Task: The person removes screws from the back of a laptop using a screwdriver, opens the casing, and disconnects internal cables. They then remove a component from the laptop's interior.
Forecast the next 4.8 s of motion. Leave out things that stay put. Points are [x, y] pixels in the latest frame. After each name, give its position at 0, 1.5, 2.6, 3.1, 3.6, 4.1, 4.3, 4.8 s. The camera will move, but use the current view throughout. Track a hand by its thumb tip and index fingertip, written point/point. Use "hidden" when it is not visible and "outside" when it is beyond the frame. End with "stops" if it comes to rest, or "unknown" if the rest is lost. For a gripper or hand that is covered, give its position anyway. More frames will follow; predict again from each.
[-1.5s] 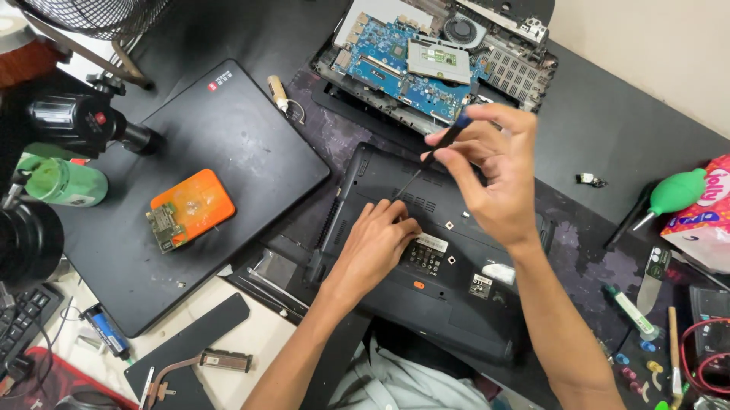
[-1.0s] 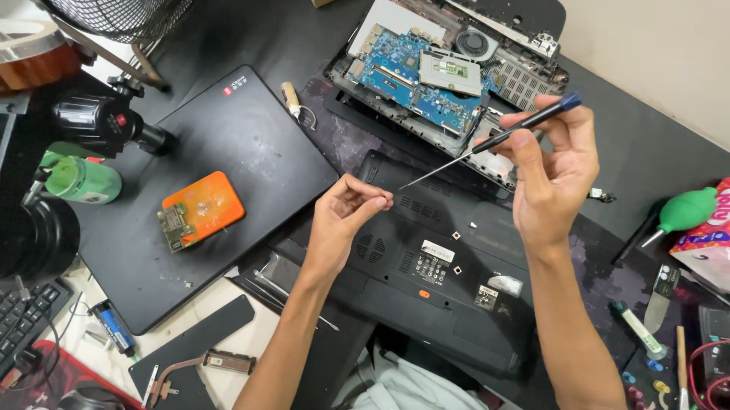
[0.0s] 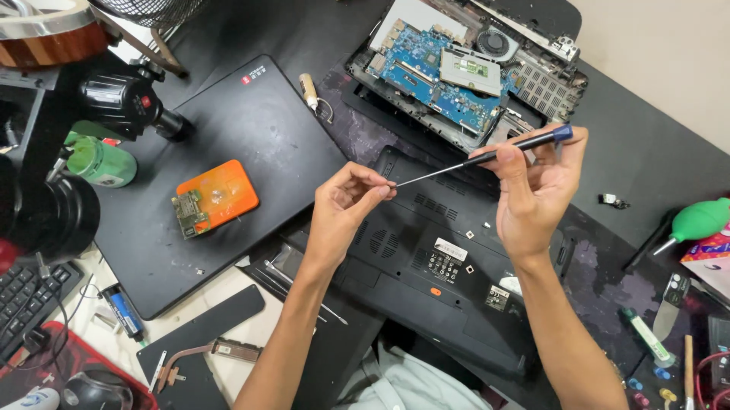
black precision screwdriver with blue cap: [481, 158] [428, 139] [413, 149] [403, 144] [391, 157] [389, 142] stops
tiny black screw: [394, 187] [376, 184] [381, 181] [372, 185] hidden hidden hidden hidden
left hand: [385, 188]/[381, 182] [374, 178]/[377, 162] [379, 186]/[381, 176] [385, 201]/[365, 147] [384, 199]/[371, 151] [377, 197]/[374, 156] [377, 197]/[376, 156] [378, 196]/[380, 160]
right hand: [511, 147]/[536, 143] [447, 127]/[486, 94] [422, 145]/[455, 107] [418, 138]/[436, 106] [393, 159]/[421, 129] [387, 138]/[405, 120] [383, 146]/[397, 125] [384, 149]/[395, 128]

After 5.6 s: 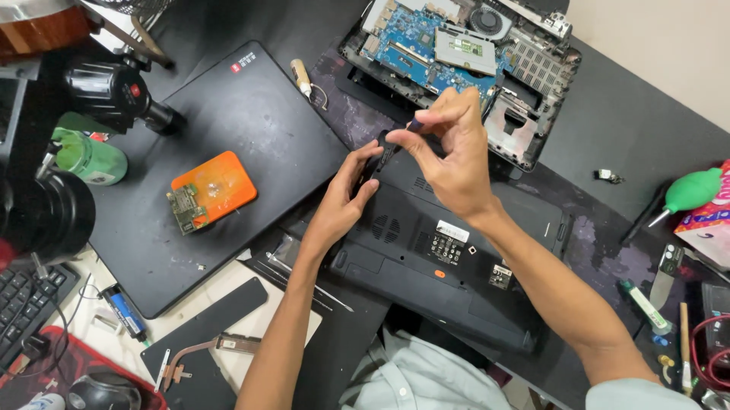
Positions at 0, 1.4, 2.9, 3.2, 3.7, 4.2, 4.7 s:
black precision screwdriver with blue cap: [398, 142] [584, 180] [691, 221] [702, 233] [725, 225] [657, 202] [654, 222]
tiny black screw: hidden hidden [561, 215] [581, 230] [623, 215] hidden hidden
left hand: [379, 184]/[383, 151] [430, 229]/[429, 219] [552, 220]/[554, 216] [563, 234]/[568, 229] [518, 265]/[544, 254] [532, 264]/[535, 259] [506, 264]/[524, 256]
right hand: [399, 137]/[423, 119] [608, 177]/[644, 158] [725, 224]/outside outside outside [655, 202]/[724, 197] [656, 227]/outside

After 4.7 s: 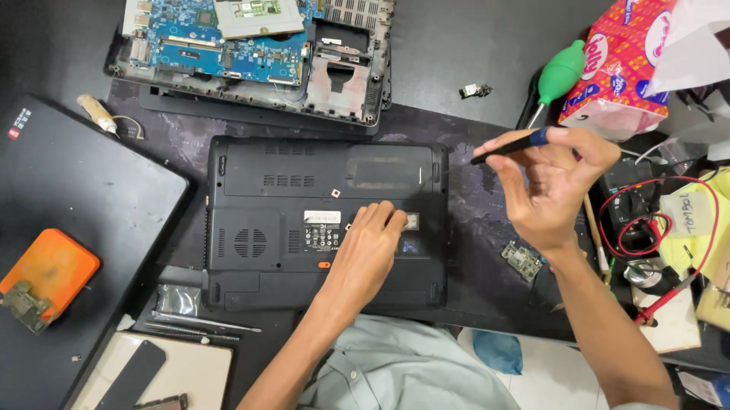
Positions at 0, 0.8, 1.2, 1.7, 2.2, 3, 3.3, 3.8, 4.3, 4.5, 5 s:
black precision screwdriver with blue cap: [490, 155] [468, 177] [455, 177] [463, 168] [479, 168] [364, 161] [354, 169] [339, 169] [337, 166] [341, 161] [329, 167]
left hand: [387, 238]/[400, 224] [457, 184]/[478, 155] [462, 188]/[449, 159] [477, 192]/[463, 160] [413, 214]/[407, 177] [290, 241]/[278, 234] [295, 211]/[290, 201] [331, 188]/[347, 142] [352, 179]/[344, 147] [352, 176]/[335, 159] [341, 195]/[327, 148]
right hand: [498, 158]/[553, 142] [474, 186]/[531, 167] [459, 192]/[498, 164] [480, 162]/[514, 148] [503, 158]/[560, 142] [381, 153]/[414, 133] [371, 163]/[399, 143] [336, 179]/[360, 157] [345, 164]/[359, 144] [337, 180]/[356, 148] [340, 178]/[355, 144]

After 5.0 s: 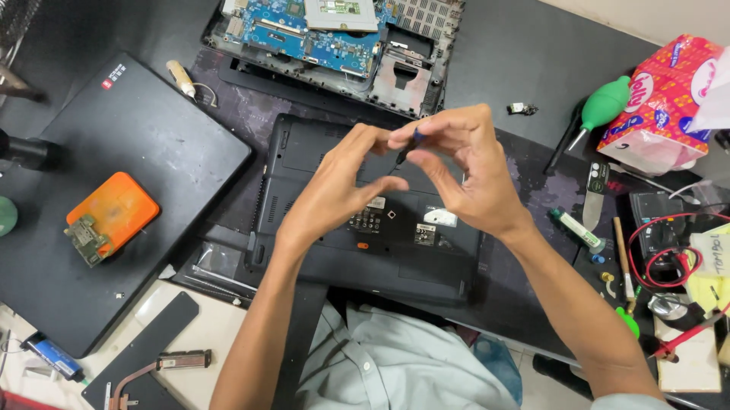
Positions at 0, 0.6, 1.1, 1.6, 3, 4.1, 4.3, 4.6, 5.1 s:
black precision screwdriver with blue cap: [403, 155] [380, 134] [339, 139] [312, 129] [352, 121] [446, 184] [442, 189] [474, 170] [409, 13]
black laptop access panel with silver lining: [380, 165] [380, 165] [380, 165] [380, 165] [380, 165] [380, 165] [388, 156] [368, 133] [364, 57]
left hand: [405, 184]/[400, 140] [332, 195]/[320, 191] [322, 188]/[299, 185] [328, 144]/[326, 114] [317, 186]/[312, 180] [338, 182]/[353, 130] [341, 189]/[357, 133] [327, 136]/[352, 121] [295, 87]/[269, 35]
right hand: [409, 167]/[432, 135] [391, 136]/[428, 100] [350, 142]/[371, 106] [313, 126]/[326, 106] [371, 109]/[405, 70] [391, 189]/[370, 155] [391, 191]/[366, 157] [391, 163]/[387, 135] [387, 23]/[393, 11]

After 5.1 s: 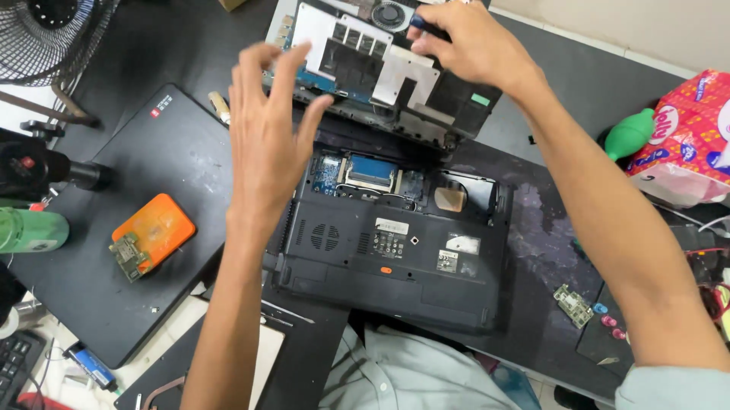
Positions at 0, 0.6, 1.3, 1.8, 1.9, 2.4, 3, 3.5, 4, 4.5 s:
black precision screwdriver with blue cap: [439, 33] [472, 53] [425, 143] [427, 145] [430, 145] [474, 123] [474, 133] [474, 131] [482, 131] [468, 130]
black laptop access panel with silver lining: [394, 74] [378, 60] [387, 45] stops
tiny black screw: hidden hidden [350, 174] [353, 175] [356, 177] [428, 154] hidden hidden hidden hidden
left hand: [329, 102]/[309, 54] [338, 231]/[340, 216] [341, 181]/[332, 175] [346, 183]/[339, 178] [349, 185]/[342, 180] [349, 182]/[343, 158] [346, 179]/[348, 162] [344, 175]/[353, 165] [361, 226]/[359, 211] [360, 225]/[357, 218]
right hand: [418, 43]/[424, 31] [449, 47]/[444, 27] [449, 136]/[464, 118] [448, 139]/[464, 120] [450, 139]/[467, 122] [486, 117]/[529, 96] [471, 133]/[516, 108] [482, 121]/[518, 111] [492, 122]/[527, 112] [486, 117]/[517, 106]

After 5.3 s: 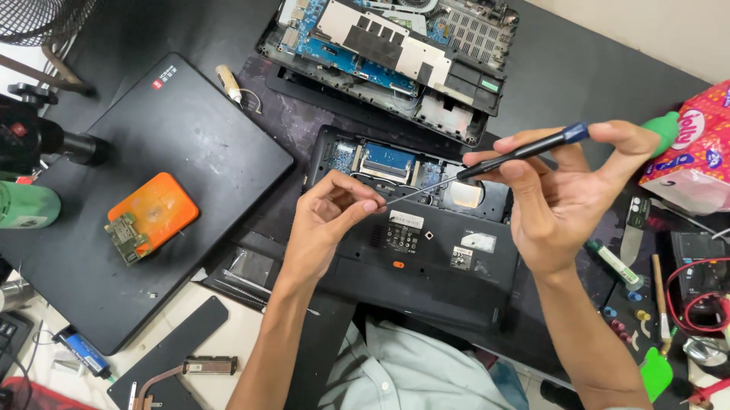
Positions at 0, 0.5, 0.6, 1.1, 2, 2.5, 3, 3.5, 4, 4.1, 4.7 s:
black precision screwdriver with blue cap: [484, 167] [485, 164] [483, 162] [484, 149] [383, 116] [376, 104] [370, 97] [357, 98] [368, 113] [368, 112] [409, 62]
left hand: [372, 203]/[366, 195] [370, 203]/[365, 196] [370, 203]/[366, 195] [369, 196]/[358, 166] [343, 184]/[339, 171] [394, 193]/[393, 184] [337, 173]/[342, 163] [389, 194]/[387, 190] [423, 186]/[424, 184] [421, 183]/[424, 182] [418, 193]/[428, 181]
right hand: [514, 158]/[590, 136] [514, 155]/[591, 130] [514, 155]/[588, 132] [501, 142]/[567, 126] [384, 107]/[414, 76] [373, 84]/[391, 60] [364, 80]/[380, 61] [357, 80]/[372, 64] [349, 96]/[370, 75] [348, 96]/[361, 68] [417, 72]/[451, 29]

